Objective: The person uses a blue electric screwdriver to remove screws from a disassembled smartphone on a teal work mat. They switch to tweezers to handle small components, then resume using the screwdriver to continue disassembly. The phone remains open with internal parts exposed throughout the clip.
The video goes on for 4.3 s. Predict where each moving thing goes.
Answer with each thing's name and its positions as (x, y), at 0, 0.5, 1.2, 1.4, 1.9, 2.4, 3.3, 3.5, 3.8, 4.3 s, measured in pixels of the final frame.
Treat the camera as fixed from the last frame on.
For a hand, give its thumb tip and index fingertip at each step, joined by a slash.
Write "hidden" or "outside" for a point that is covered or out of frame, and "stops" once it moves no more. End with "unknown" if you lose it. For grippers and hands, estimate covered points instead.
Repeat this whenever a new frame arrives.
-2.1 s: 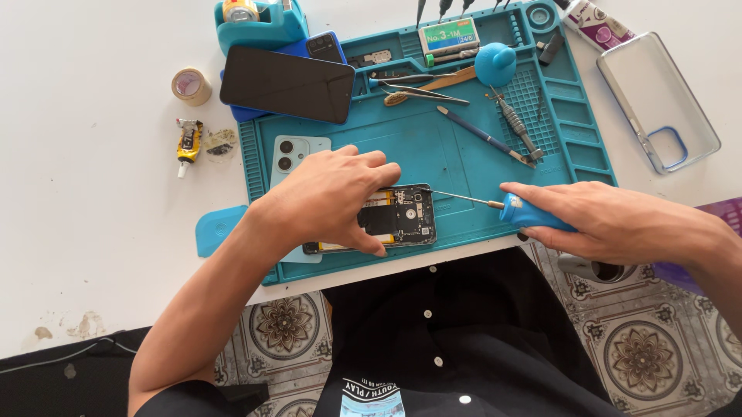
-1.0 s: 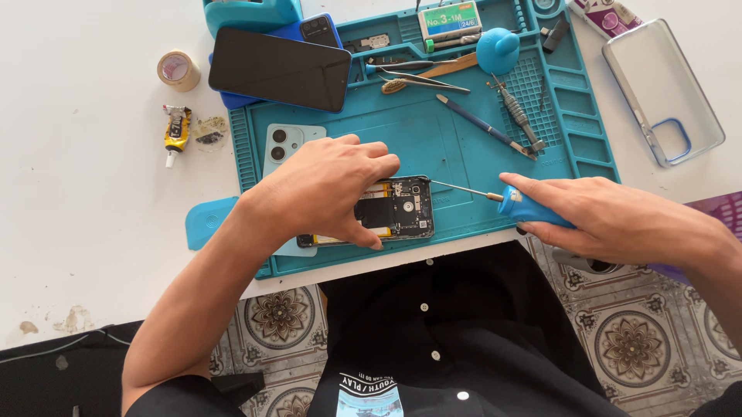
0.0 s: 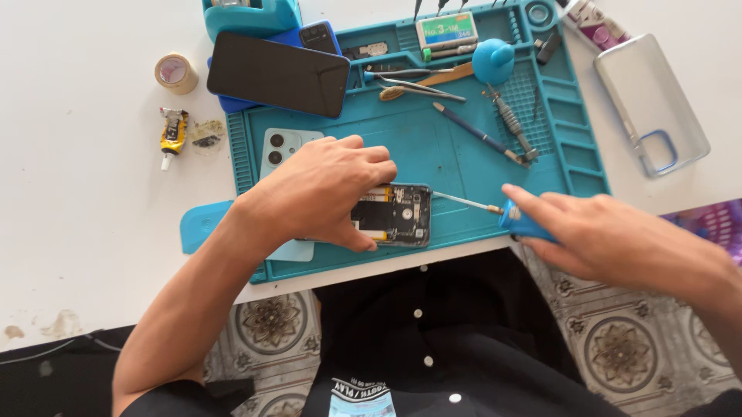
blue electric screwdriver: (527, 224) (535, 240) stops
opened smartphone with exposed internals: (364, 214) (385, 203) (387, 196) (388, 195) (386, 191) stops
left hand: (369, 247)/(378, 188) (371, 234)/(403, 177) (424, 261)/(423, 178) (423, 260)/(422, 184) (415, 255)/(419, 186) stops
right hand: (528, 253)/(511, 192) (539, 268)/(522, 201) (533, 269)/(533, 203) (535, 269)/(532, 201) (537, 271)/(533, 202) (536, 271)/(531, 200) (534, 269)/(533, 199) (534, 269)/(533, 199) (534, 269)/(531, 199) (541, 269)/(533, 198)

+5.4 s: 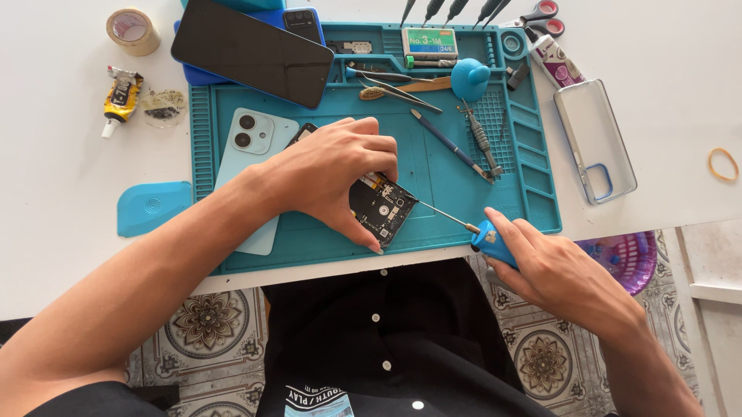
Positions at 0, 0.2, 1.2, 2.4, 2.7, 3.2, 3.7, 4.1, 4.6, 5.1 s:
blue electric screwdriver: (495, 244) (495, 244) (495, 244) (495, 245) (495, 245) (495, 245) (511, 230) (520, 231) (517, 243) (522, 245)
opened smartphone with exposed internals: (351, 186) (351, 187) (351, 188) (349, 190) (349, 190) (349, 191) (348, 190) (350, 189) (364, 182) (378, 171)
left hand: (376, 252)/(381, 186) (375, 252)/(382, 185) (374, 253)/(382, 187) (368, 257)/(381, 192) (367, 257)/(380, 191) (366, 256)/(380, 190) (366, 258)/(379, 193) (375, 259)/(349, 130) (379, 260)/(377, 145) (379, 245)/(379, 125)
right hand: (492, 271)/(491, 204) (493, 270)/(491, 204) (493, 270)/(491, 205) (492, 271)/(489, 207) (489, 271)/(490, 207) (490, 267)/(491, 203) (497, 243)/(512, 193) (510, 246)/(509, 199) (505, 258)/(497, 215) (509, 263)/(492, 215)

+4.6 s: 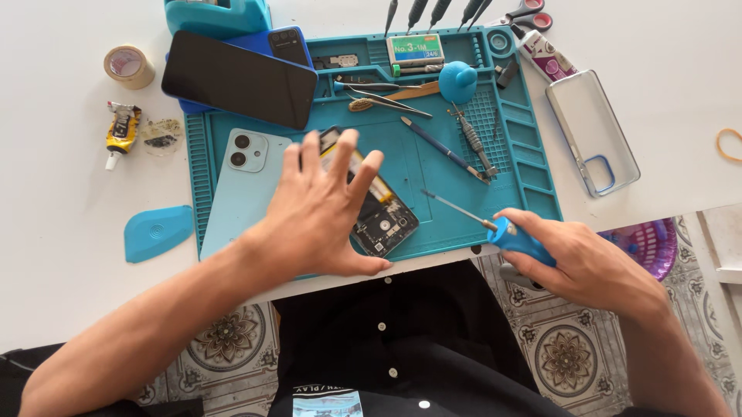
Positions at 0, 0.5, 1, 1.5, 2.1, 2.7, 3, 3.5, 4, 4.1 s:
opened smartphone with exposed internals: (361, 191) (374, 179) (371, 175) stops
left hand: (381, 267)/(371, 154) (380, 252)/(371, 134) (376, 247)/(368, 128) (375, 248)/(368, 129) (372, 247)/(369, 130) (369, 246)/(370, 130) (369, 247)/(371, 132) (361, 250)/(376, 133) stops
right hand: (508, 257)/(496, 214) (512, 262)/(492, 214) (510, 261)/(495, 212) (507, 265)/(492, 216) (506, 264)/(488, 218) (507, 264)/(491, 219) (508, 266)/(492, 218) (503, 267)/(486, 221) stops

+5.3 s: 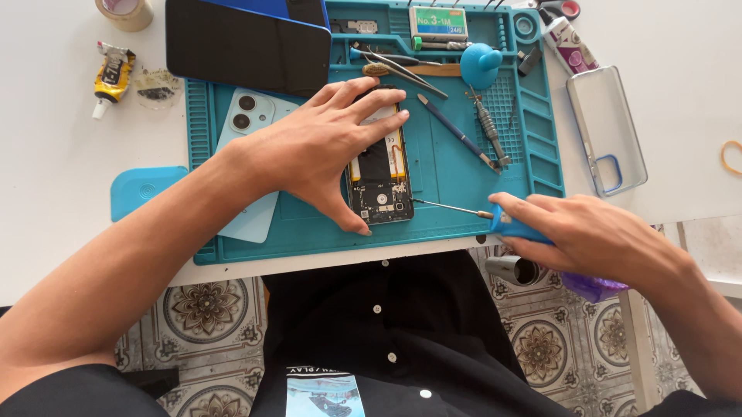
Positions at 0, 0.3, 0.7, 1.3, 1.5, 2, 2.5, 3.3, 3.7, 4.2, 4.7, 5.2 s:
blue electric screwdriver: (517, 226) (514, 222) (515, 224) (514, 225) (513, 221) (515, 225) (512, 223) (509, 221) (508, 219) (508, 216) (498, 215) (508, 219)
left hand: (358, 230)/(400, 112) (359, 230)/(399, 113) (358, 230)/(400, 112) (358, 231)/(400, 113) (358, 232)/(400, 112) (357, 232)/(399, 112) (357, 232)/(398, 113) (356, 232)/(398, 113) (355, 232)/(398, 113) (356, 231)/(398, 111) (357, 234)/(391, 100) (358, 232)/(386, 99)
right hand: (506, 246)/(493, 200) (502, 247)/(485, 197) (503, 249)/(486, 199) (501, 249)/(485, 201) (500, 248)/(487, 199) (501, 249)/(487, 201) (499, 248)/(485, 198) (493, 243)/(483, 194) (495, 241)/(484, 191) (495, 236)/(484, 187) (485, 233)/(477, 182) (497, 242)/(483, 181)

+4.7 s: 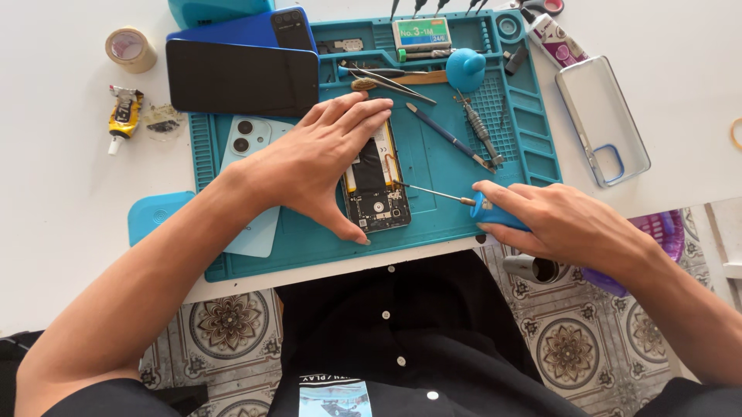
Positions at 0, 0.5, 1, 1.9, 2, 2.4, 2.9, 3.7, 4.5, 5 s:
blue electric screwdriver: (500, 213) (510, 217) (503, 216) (501, 214) (491, 212) (446, 204) (440, 198) (416, 185) (421, 191) (422, 191)
curved metal tweezers: (394, 87) (394, 87) (394, 87) (394, 87) (394, 87) (394, 87) (394, 87) (394, 87) (407, 50) (397, 115)
left hand: (361, 243)/(383, 112) (362, 241)/(378, 111) (358, 241)/(389, 177) (401, 187)/(400, 158) (403, 183)/(402, 143) (381, 149)/(382, 144) (367, 131)/(365, 127) (354, 124)/(374, 131) (367, 121)/(391, 119) (368, 125)/(388, 125)
right hand: (488, 233)/(476, 183) (502, 241)/(482, 181) (495, 239)/(477, 179) (491, 235)/(484, 170) (480, 232)/(479, 169) (435, 224)/(437, 163) (431, 219)/(434, 162) (417, 196)/(418, 147) (406, 59)/(394, 44) (394, 117)/(392, 108)

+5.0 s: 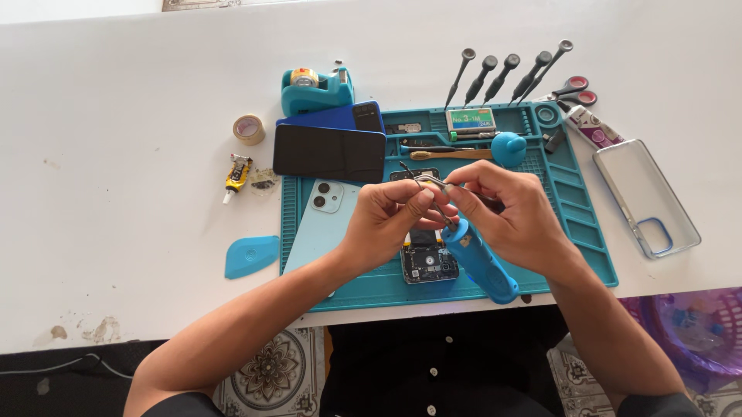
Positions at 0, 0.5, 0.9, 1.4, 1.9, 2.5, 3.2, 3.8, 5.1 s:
blue electric screwdriver: (474, 257) (472, 259) (471, 263) (466, 259) (463, 260) (467, 258) (464, 258) (461, 260) (449, 248)
curved metal tweezers: (454, 191) (448, 192) (444, 188) (442, 177) (439, 168) (437, 164) (435, 155) (434, 152) (494, 200)
left hand: (427, 198)/(445, 198) (431, 197)/(447, 199) (436, 200)/(448, 203) (436, 195)/(449, 197) (437, 191)/(449, 193) (437, 189)/(450, 188) (429, 180)/(444, 177) (428, 181)/(443, 179) (413, 178)/(427, 177)
right hand: (451, 192)/(449, 184) (447, 188)/(446, 190) (442, 181)/(443, 185) (438, 172)/(440, 177) (438, 163)/(441, 171) (436, 157)/(443, 166) (428, 146)/(435, 157) (429, 138)/(437, 151) (481, 201)/(494, 193)

